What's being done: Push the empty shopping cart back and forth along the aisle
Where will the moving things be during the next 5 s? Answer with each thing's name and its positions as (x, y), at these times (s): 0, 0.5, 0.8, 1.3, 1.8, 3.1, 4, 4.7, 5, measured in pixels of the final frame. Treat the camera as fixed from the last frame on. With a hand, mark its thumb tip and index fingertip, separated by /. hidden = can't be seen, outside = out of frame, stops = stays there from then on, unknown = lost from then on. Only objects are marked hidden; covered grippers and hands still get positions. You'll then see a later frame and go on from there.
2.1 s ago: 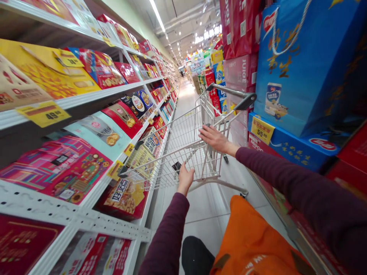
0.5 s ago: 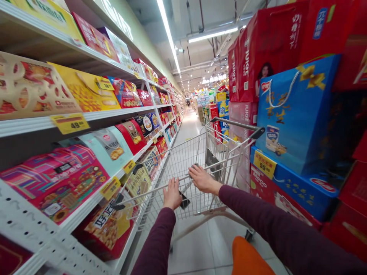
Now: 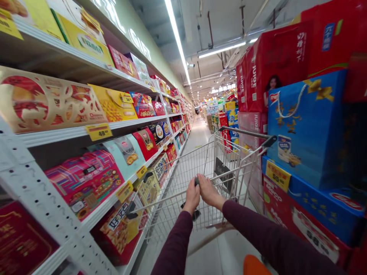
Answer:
dark gray cleaning cloth: (197, 182) (207, 182) (187, 190) (177, 194) (167, 203) (177, 201) (206, 190) (232, 177) (206, 189)
left hand: (196, 187)/(195, 177) (203, 187)/(204, 179) (187, 194)/(187, 186) (179, 197)/(180, 192) (171, 208)/(172, 200) (180, 207)/(179, 198) (206, 201)/(204, 187) (199, 211)/(195, 195) (199, 212)/(194, 195)
right hand: (202, 188)/(197, 177) (220, 189)/(213, 176) (219, 190)/(212, 178) (217, 194)/(213, 180) (219, 200)/(214, 186) (220, 201)/(215, 187) (212, 198)/(205, 187) (232, 184)/(227, 175) (211, 197)/(203, 190)

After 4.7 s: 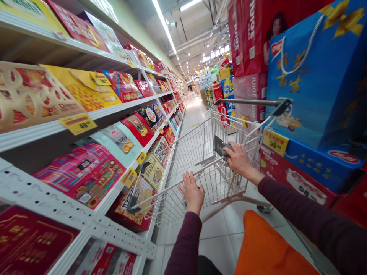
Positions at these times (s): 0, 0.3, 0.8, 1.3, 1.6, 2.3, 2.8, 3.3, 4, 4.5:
dark gray cleaning cloth: (227, 150) (203, 166) (227, 151) (224, 153) (207, 163) (197, 168) (199, 168) (204, 166) (198, 171) (192, 174)
left hand: (198, 186)/(192, 173) (198, 187)/(192, 173) (198, 187)/(192, 173) (195, 189)/(189, 176) (196, 190)/(189, 176) (196, 191)/(190, 175) (192, 192)/(184, 178) (191, 191)/(184, 178) (199, 176)/(196, 170) (193, 181)/(191, 173)
right hand: (228, 157)/(222, 150) (208, 172)/(200, 167) (229, 157)/(224, 150) (226, 159)/(219, 153) (210, 170)/(205, 162) (201, 175)/(194, 172) (202, 174)/(195, 169) (206, 171)/(199, 166) (207, 180)/(202, 166) (204, 181)/(197, 169)

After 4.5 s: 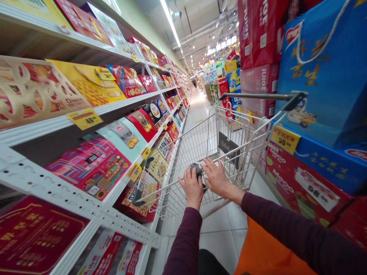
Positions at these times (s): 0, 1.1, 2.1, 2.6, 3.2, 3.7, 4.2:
dark gray cleaning cloth: (196, 170) (184, 178) (149, 196) (173, 182) (184, 175) (198, 168) (199, 166)
left hand: (196, 177)/(195, 169) (182, 185)/(182, 177) (151, 201)/(149, 193) (171, 189)/(171, 181) (185, 180)/(185, 172) (198, 176)/(199, 166) (199, 173)/(200, 163)
right hand: (208, 178)/(201, 165) (201, 181)/(194, 171) (201, 187)/(193, 176) (200, 186)/(193, 175) (211, 178)/(205, 165) (218, 173)/(212, 160) (223, 170)/(217, 157)

